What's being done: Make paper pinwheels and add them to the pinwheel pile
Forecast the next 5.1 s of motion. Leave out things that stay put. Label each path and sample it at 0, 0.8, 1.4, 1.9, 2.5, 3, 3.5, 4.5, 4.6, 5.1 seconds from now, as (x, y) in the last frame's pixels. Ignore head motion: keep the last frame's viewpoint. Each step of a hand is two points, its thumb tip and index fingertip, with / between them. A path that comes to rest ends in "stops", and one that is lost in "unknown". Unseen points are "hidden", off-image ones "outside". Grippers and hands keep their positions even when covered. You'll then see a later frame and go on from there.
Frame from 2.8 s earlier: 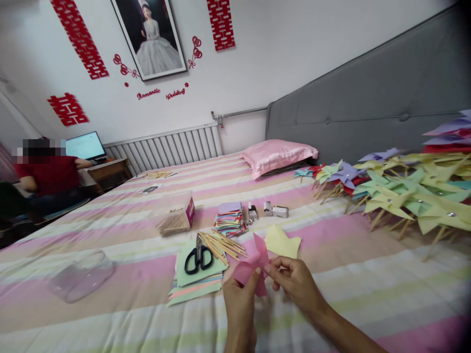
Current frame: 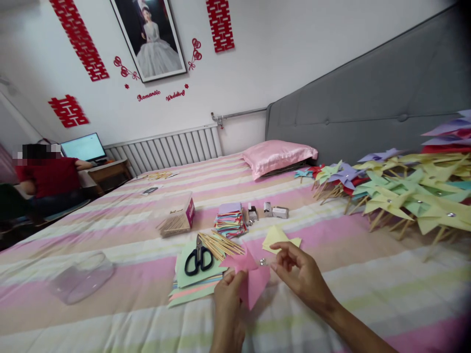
pink paper pinwheel: (247, 273) (250, 271) (253, 269) (256, 266) (254, 268) (266, 276) (265, 276) (220, 263) (223, 262) (229, 263)
left hand: (248, 269)/(248, 273) (251, 268)/(250, 275) (255, 268)/(257, 276) (260, 269)/(263, 275) (259, 269)/(261, 278) (270, 278)/(266, 292) (266, 277)/(265, 285) (220, 263)/(220, 267) (224, 263)/(223, 267) (231, 264)/(230, 267)
right hand: (274, 264)/(271, 250) (259, 286)/(258, 290) (261, 272)/(267, 281) (262, 271)/(266, 279) (262, 272)/(265, 282) (267, 274)/(268, 255) (265, 273)/(266, 254) (277, 271)/(268, 263) (275, 271)/(265, 263) (278, 273)/(272, 276)

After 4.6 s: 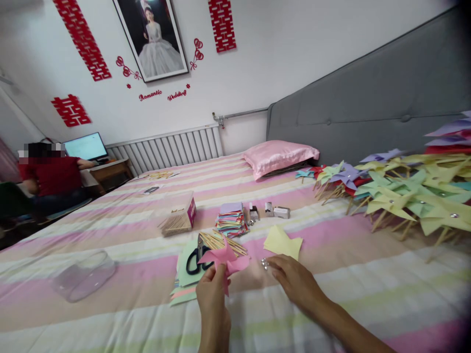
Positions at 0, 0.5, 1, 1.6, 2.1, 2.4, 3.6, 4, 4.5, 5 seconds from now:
pink paper pinwheel: (224, 261) (231, 262) (233, 262) (236, 263) (236, 263) (237, 263) (251, 266) (258, 268) stops
left hand: (226, 262)/(225, 266) (233, 263)/(232, 266) (234, 262)/(234, 265) (237, 264)/(237, 268) (237, 263)/(239, 269) (238, 265)/(238, 269) (251, 267)/(253, 272) (261, 269)/(263, 276) stops
right hand: (277, 270)/(266, 263) (279, 272)/(273, 275) (279, 269)/(273, 275) (283, 268)/(276, 273) (286, 266)/(277, 270) (286, 267)/(277, 270) (275, 255)/(274, 259) (266, 271)/(264, 277) (265, 272)/(265, 277) (266, 268)/(268, 277)

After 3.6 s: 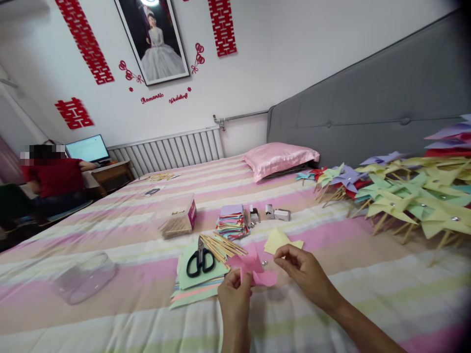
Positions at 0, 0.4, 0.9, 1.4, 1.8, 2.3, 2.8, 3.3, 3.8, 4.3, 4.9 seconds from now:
pink paper pinwheel: (252, 269) (259, 270) (259, 269) (259, 268) (261, 269) (262, 269) (263, 269) (263, 270) (265, 272) (267, 271) (271, 265)
left hand: (252, 270)/(254, 275) (262, 272)/(264, 279) (264, 273)/(265, 280) (264, 274)/(265, 282) (263, 272)/(265, 280) (264, 274)/(266, 281) (266, 273)/(267, 278) (268, 273)/(267, 281) (269, 275)/(270, 282) (267, 274)/(268, 278) (255, 268)/(256, 270)
right hand: (276, 258)/(275, 262) (267, 274)/(265, 280) (266, 275)/(266, 280) (267, 271)/(269, 280) (267, 269)/(265, 254) (266, 271)/(266, 278) (266, 269)/(261, 272) (267, 269)/(257, 268) (266, 269)/(264, 271) (267, 272)/(268, 275) (273, 266)/(268, 264)

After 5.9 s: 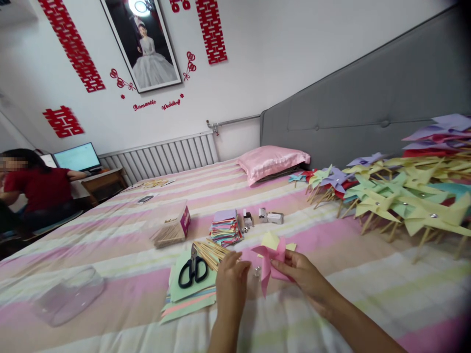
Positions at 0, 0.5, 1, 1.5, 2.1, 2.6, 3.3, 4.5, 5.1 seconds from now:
pink paper pinwheel: (271, 262) (286, 263) (305, 272) (289, 292) (270, 301) (267, 298) stops
wooden stick: hidden (250, 281) (262, 285) (258, 284) (256, 287) (255, 288) (255, 289) (255, 291) (256, 295)
left hand: (246, 264)/(251, 264) (262, 288)/(269, 294) (255, 284)/(261, 286) (261, 285)/(264, 284) (255, 292)/(260, 290) (254, 293)/(258, 294) (255, 294)/(259, 295) (254, 297)/(258, 295) (258, 297)/(263, 296)
right hand: (273, 260)/(268, 255) (284, 255)/(283, 257) (303, 260)/(296, 264) (282, 287)/(285, 293) (272, 291)/(269, 294) (270, 293)/(266, 292) (271, 294)/(267, 295) (271, 297)/(269, 297) (273, 290)/(272, 292)

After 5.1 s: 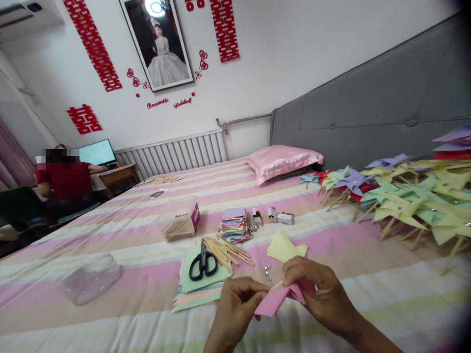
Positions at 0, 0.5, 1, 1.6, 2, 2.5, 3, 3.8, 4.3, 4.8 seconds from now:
pink paper pinwheel: (280, 296) (282, 264) (267, 243) (274, 243) (274, 243) (270, 243) (272, 244) (274, 245) (285, 248) (289, 248)
wooden stick: (269, 290) (268, 284) (260, 270) (267, 272) (267, 271) (264, 272) (265, 271) (267, 271) (274, 276) (279, 278)
silver thumbtack: hidden hidden (266, 240) (274, 243) (273, 242) (269, 241) (272, 242) (274, 244) (286, 248) (289, 248)
left hand: (271, 292)/(277, 292) (269, 291)/(274, 296) (265, 276)/(265, 281) (271, 279)/(272, 285) (271, 279)/(272, 285) (268, 278)/(268, 284) (268, 278)/(269, 282) (269, 278)/(270, 283) (278, 281)/(278, 286) (283, 284)/(283, 291)
right hand: (288, 287)/(287, 288) (286, 264)/(286, 258) (290, 251)/(283, 249) (291, 253)/(288, 256) (284, 258)/(287, 267) (293, 250)/(286, 243) (293, 251)/(292, 252) (303, 246)/(301, 229) (282, 261)/(290, 266) (282, 258)/(291, 269)

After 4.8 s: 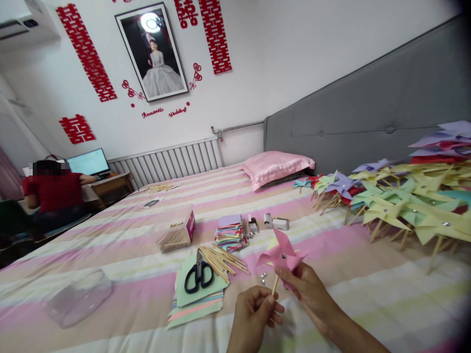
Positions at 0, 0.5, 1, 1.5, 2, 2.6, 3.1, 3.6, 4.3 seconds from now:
pink paper pinwheel: (283, 256) (273, 254) (272, 254) (264, 247) (280, 252) (284, 255) (286, 254) (283, 255) (271, 247)
wooden stick: (274, 286) (266, 282) (265, 282) (260, 276) (272, 283) (276, 285) (277, 285) (278, 289) (270, 280)
silver thumbtack: (283, 256) (273, 253) (272, 252) (264, 246) (281, 255) hidden hidden (283, 255) (271, 247)
left hand: (278, 293)/(279, 300) (269, 290)/(270, 294) (267, 289)/(270, 293) (263, 285)/(265, 288) (274, 291)/(274, 296) (278, 294)/(277, 300) (277, 296)/(280, 303) (277, 309)/(281, 315) (275, 298)/(278, 304)
right hand: (276, 266)/(286, 277) (297, 248)/(292, 235) (298, 246)/(292, 250) (284, 256)/(274, 260) (285, 257)/(283, 256) (285, 258)/(284, 262) (288, 256)/(287, 258) (288, 253)/(288, 253) (293, 249)/(287, 251)

